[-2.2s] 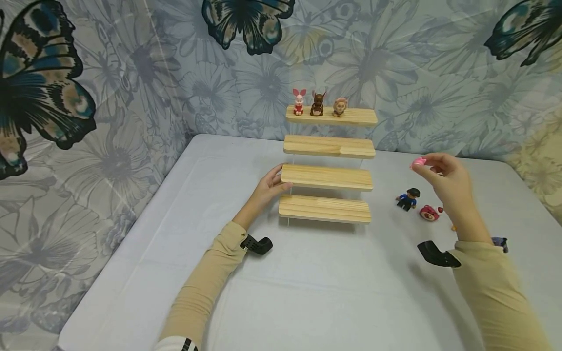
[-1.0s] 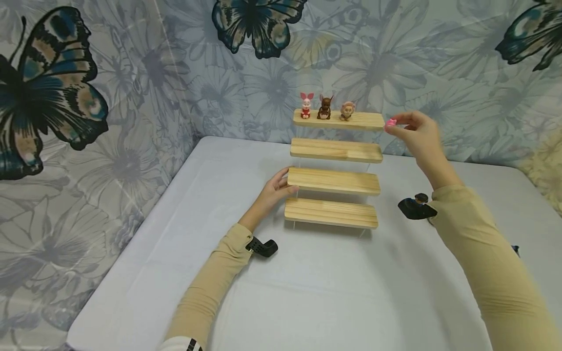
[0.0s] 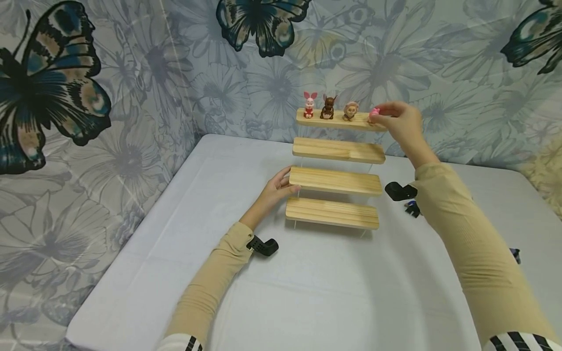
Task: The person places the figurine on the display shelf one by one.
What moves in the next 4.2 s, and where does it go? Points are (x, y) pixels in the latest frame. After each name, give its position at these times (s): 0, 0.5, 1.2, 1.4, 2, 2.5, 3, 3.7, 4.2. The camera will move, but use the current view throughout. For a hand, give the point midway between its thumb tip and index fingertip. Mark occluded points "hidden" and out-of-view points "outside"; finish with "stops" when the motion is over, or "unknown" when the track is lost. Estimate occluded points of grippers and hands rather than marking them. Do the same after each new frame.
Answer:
right hand: (380, 110) (378, 112) (379, 113) (380, 114) (391, 117) (413, 136) (416, 162) (420, 173) (428, 184)

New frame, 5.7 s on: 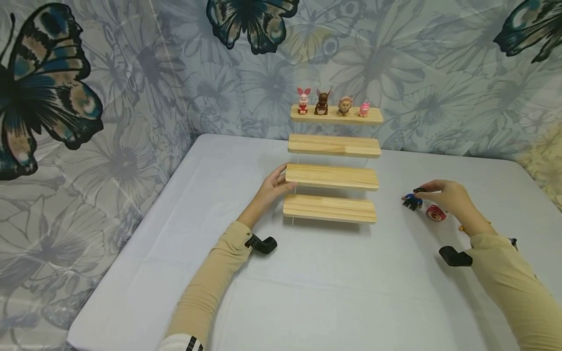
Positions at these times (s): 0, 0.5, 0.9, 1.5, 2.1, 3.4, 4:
blue and black toy person with cap: (413, 200) (414, 200) (414, 200) (417, 188) (415, 173) (386, 153) (361, 142)
right hand: (427, 190) (428, 190) (429, 190) (432, 179) (428, 163) (403, 139) (377, 132)

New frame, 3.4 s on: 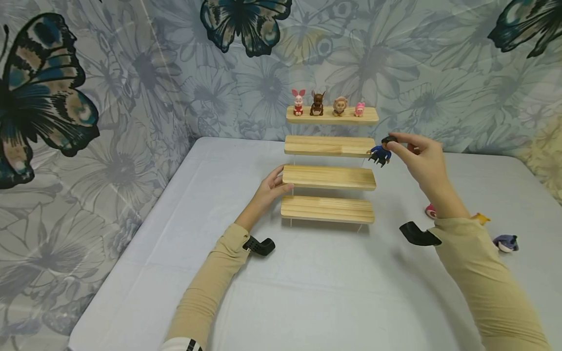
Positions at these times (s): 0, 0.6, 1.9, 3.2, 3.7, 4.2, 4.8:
blue and black toy person with cap: (381, 152) (356, 142) (325, 139) (299, 137) stops
right hand: (398, 137) (372, 131) (337, 126) (306, 124) (306, 124) (308, 124) (322, 128)

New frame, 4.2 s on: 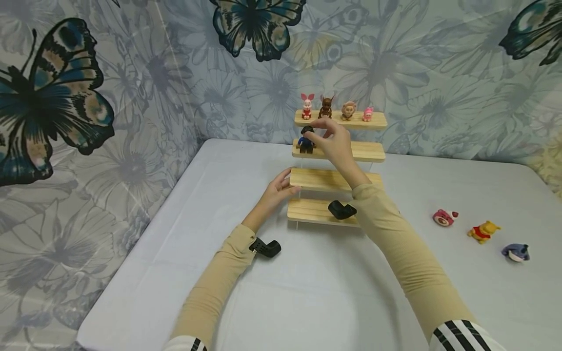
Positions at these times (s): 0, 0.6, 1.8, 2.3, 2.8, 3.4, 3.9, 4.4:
right hand: (316, 128) (330, 132) (387, 141) (421, 153) (445, 175) (461, 198) unknown

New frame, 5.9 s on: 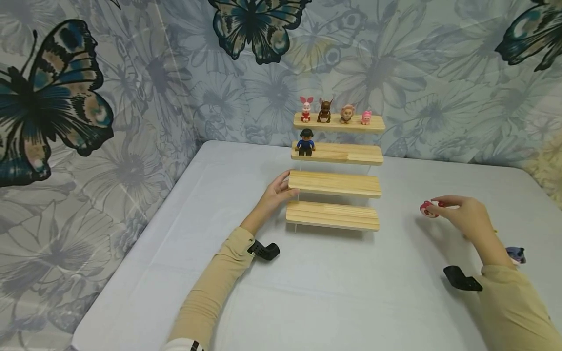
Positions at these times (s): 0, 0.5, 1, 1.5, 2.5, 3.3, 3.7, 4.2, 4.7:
round pink bear figurine with strawberry on top: (430, 209) (424, 191) (416, 185) (402, 178) (385, 160) (348, 144) (336, 140) (329, 144) (326, 147)
right hand: (440, 202) (441, 185) (433, 181) (418, 173) (397, 153) (359, 137) (347, 133) (339, 136) (335, 138)

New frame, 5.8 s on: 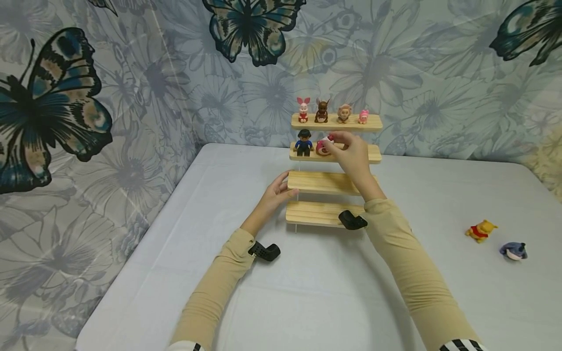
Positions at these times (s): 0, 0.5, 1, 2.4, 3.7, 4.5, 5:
right hand: (334, 137) (340, 136) (356, 141) (422, 175) (490, 214) (498, 229) (496, 229)

